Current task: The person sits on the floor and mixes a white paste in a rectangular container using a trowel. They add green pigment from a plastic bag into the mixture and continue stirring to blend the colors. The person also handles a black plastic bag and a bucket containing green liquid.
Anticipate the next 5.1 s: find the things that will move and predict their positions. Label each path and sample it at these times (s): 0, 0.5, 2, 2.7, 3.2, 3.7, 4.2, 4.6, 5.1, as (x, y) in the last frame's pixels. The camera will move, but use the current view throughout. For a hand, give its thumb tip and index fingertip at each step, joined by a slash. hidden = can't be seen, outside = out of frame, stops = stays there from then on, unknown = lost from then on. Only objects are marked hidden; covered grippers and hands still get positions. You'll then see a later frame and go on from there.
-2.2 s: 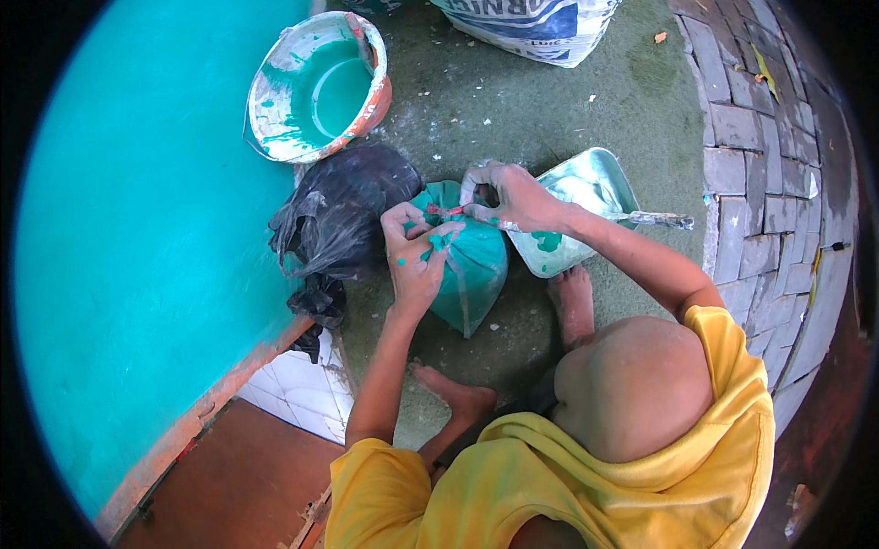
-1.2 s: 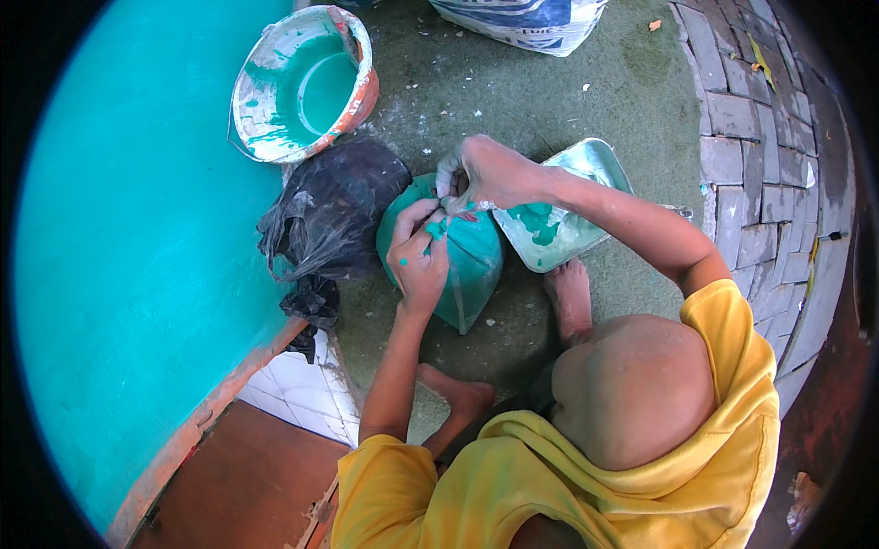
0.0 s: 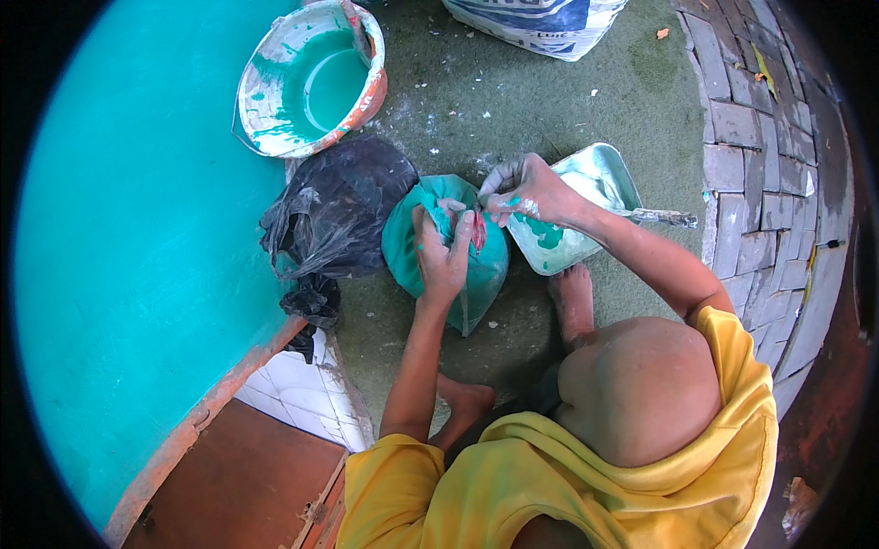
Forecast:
left hand: (461, 217)/(454, 207) (473, 226)/(462, 213) (472, 222)/(468, 215) (472, 231)/(458, 214) (473, 229)/(464, 220) (469, 222)/(455, 225) (466, 223)/(455, 223) (476, 222)/(467, 212) (472, 224)/(463, 209)
right hand: (484, 205)/(486, 202) (479, 220)/(486, 210) (486, 220)/(495, 210) (472, 222)/(478, 195) (490, 223)/(484, 208) (477, 212)/(484, 216) (467, 216)/(476, 214) (488, 213)/(494, 208) (483, 216)/(474, 198)

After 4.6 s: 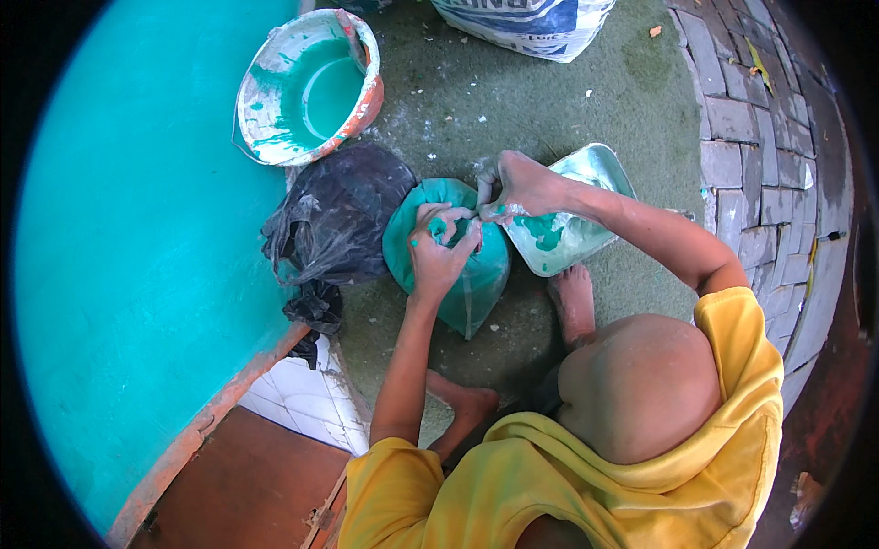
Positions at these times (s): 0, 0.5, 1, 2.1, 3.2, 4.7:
red tie band: hidden hidden (467, 209) (438, 186) (464, 218) (457, 210)
left hand: (475, 226)/(466, 216) (471, 228)/(462, 214) (457, 218)/(455, 210) (476, 243)/(422, 189) (449, 260)/(460, 249) (429, 258)/(429, 246)
right hand: (487, 217)/(492, 212) (482, 220)/(473, 202) (488, 204)/(490, 190) (458, 223)/(453, 208) (497, 220)/(484, 205) (448, 231)/(448, 223)

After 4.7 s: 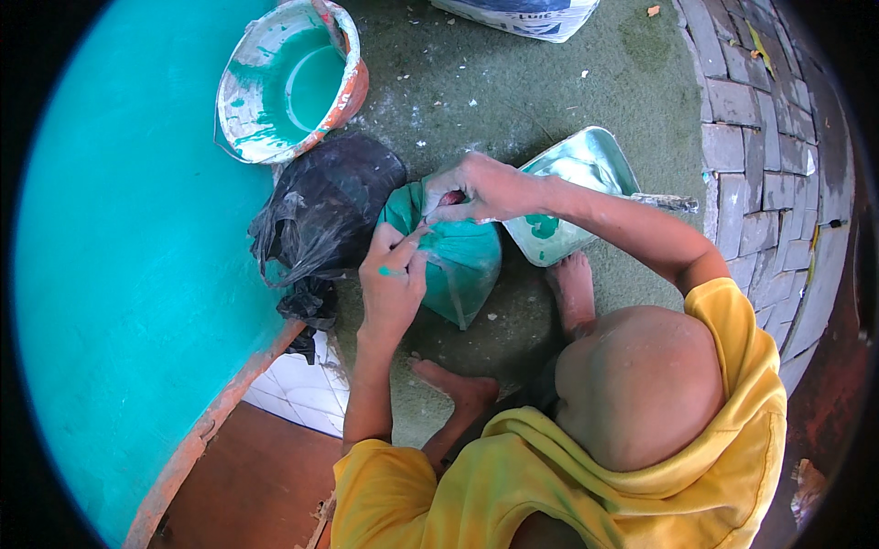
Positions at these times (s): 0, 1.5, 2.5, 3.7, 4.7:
green plastic bag of pigment: (456, 261) (446, 240) (449, 254) (455, 261) (458, 255)
red tie band: (448, 200) hidden (431, 242) (440, 223) hidden
left hand: (421, 251)/(420, 238) (439, 271)/(447, 252) (425, 258)/(422, 248) (440, 228)/(426, 231) (445, 225)/(445, 214)
right hand: (438, 222)/(439, 213) (461, 195)/(461, 191) (411, 214)/(416, 219) (446, 217)/(441, 222) (445, 189)/(434, 191)

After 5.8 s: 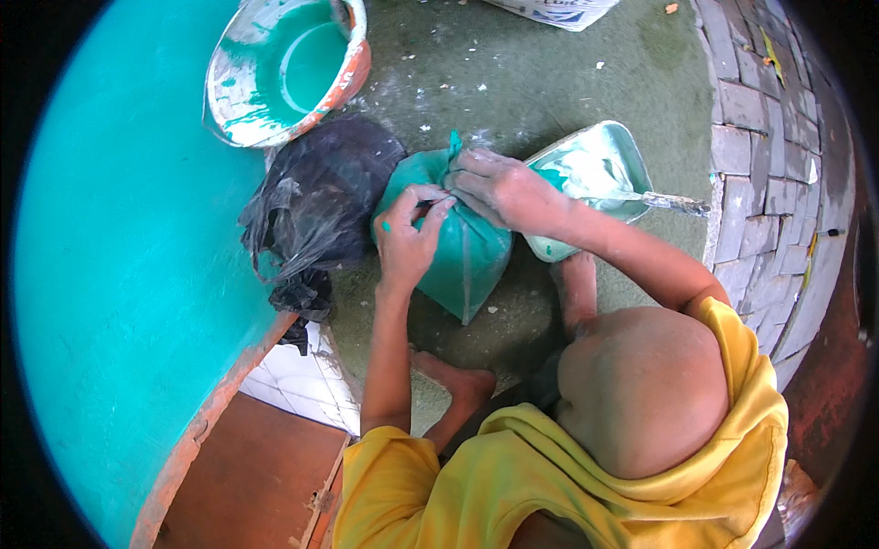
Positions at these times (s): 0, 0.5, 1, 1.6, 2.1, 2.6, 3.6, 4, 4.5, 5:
green plastic bag of pigment: (457, 250) (449, 253) (454, 251) (453, 251) (456, 253) (456, 251) (458, 251) (460, 254) (427, 228) (432, 259)
red tie band: hidden (438, 203) hidden hidden (438, 192) (446, 188) (453, 187) (462, 177) (477, 175) (490, 196)
left hand: (445, 203)/(439, 200) (435, 205)/(428, 210) (428, 202)/(421, 202) (426, 207)/(426, 198) (436, 203)/(429, 199) (440, 190)/(435, 200) (450, 207)/(447, 197) (458, 198)/(456, 189) (459, 251)/(449, 224) (396, 370)/(386, 354)
right hand: (462, 200)/(451, 185) (455, 219)/(453, 210) (446, 204)/(446, 191) (448, 198)/(451, 184) (451, 201)/(450, 178) (461, 184)/(460, 176) (460, 189)/(444, 172) (474, 173)/(465, 155) (466, 208)/(473, 164) (469, 225)/(455, 201)

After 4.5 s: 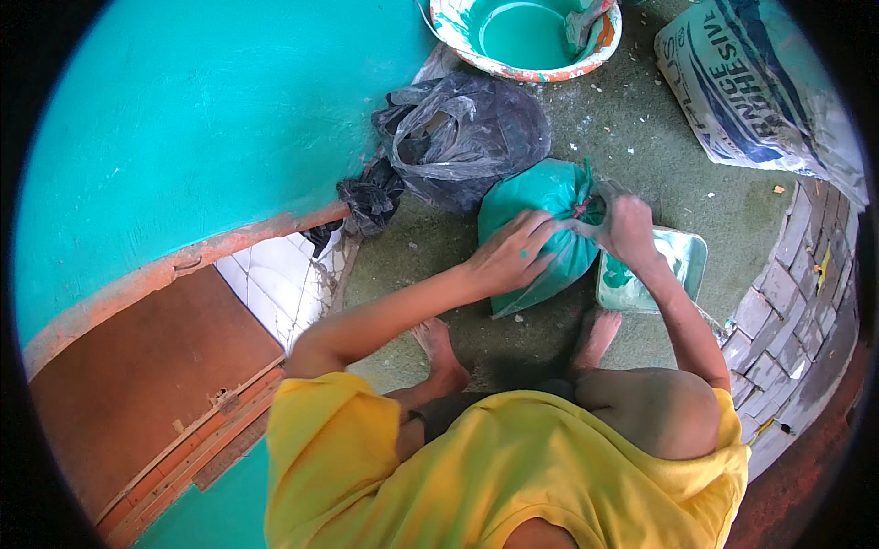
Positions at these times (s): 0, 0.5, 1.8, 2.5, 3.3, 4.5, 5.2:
green plastic bag of pigment: (541, 220) (528, 245) (400, 235) (440, 224) (440, 224) (450, 261) (472, 245)
small metal trowel: (698, 311) (698, 311) (698, 311) (698, 311) (681, 300) (682, 297) (685, 304)
red tie band: (582, 207) (577, 239) hidden hidden (402, 234) stops
left hand: (551, 254)/(562, 229) (407, 318)/(404, 299) (360, 270)/(368, 257) (493, 290)/(490, 259) (527, 272)/(563, 247) (367, 281)/(378, 278) (398, 219)/(408, 203)
right hand: (573, 226)/(598, 199) (574, 240)/(575, 215) (420, 281)/(399, 230) (534, 254)/(520, 213) (693, 318)/(702, 300) (690, 307)/(696, 289) (695, 317)/(696, 310)

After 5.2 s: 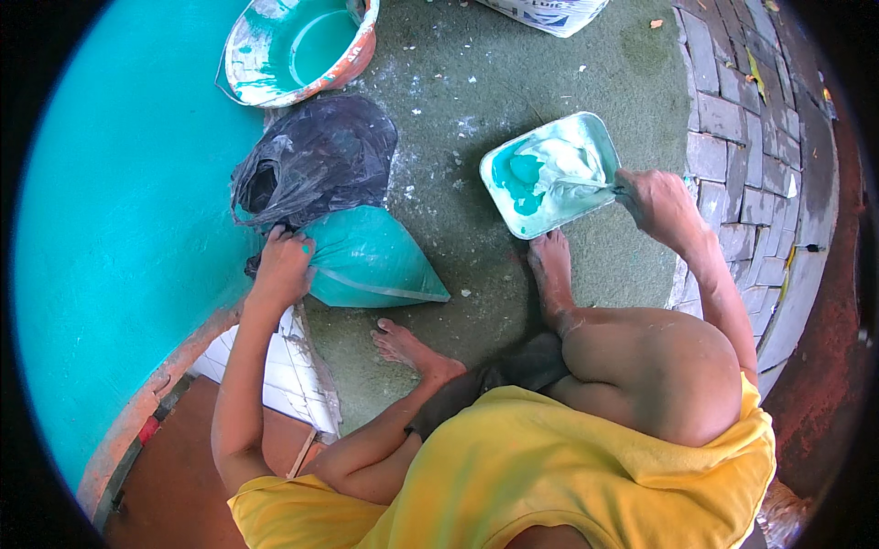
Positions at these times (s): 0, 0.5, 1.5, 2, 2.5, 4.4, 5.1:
green plastic bag of pigment: (365, 258) (347, 254) stops
rectangular plastic container: (552, 174) (552, 174) (552, 167) (550, 163) (545, 165) (550, 161) (556, 157)
small metal trowel: (607, 188) (611, 171) (554, 183) (579, 166) (610, 156) (577, 172) (573, 131)
left hand: (306, 270)/(305, 253) (450, 283)/(433, 202) (536, 222)/(492, 136) (521, 216)/(487, 122) (519, 217)/(482, 126) (537, 216)/(492, 126) (530, 204)/(507, 106)
right hand: (630, 194)/(626, 187) (625, 186)/(627, 176) (584, 204)/(575, 193) (627, 183)/(600, 163) (621, 165)/(618, 153) (599, 189)/(592, 168) (611, 147)/(586, 124)

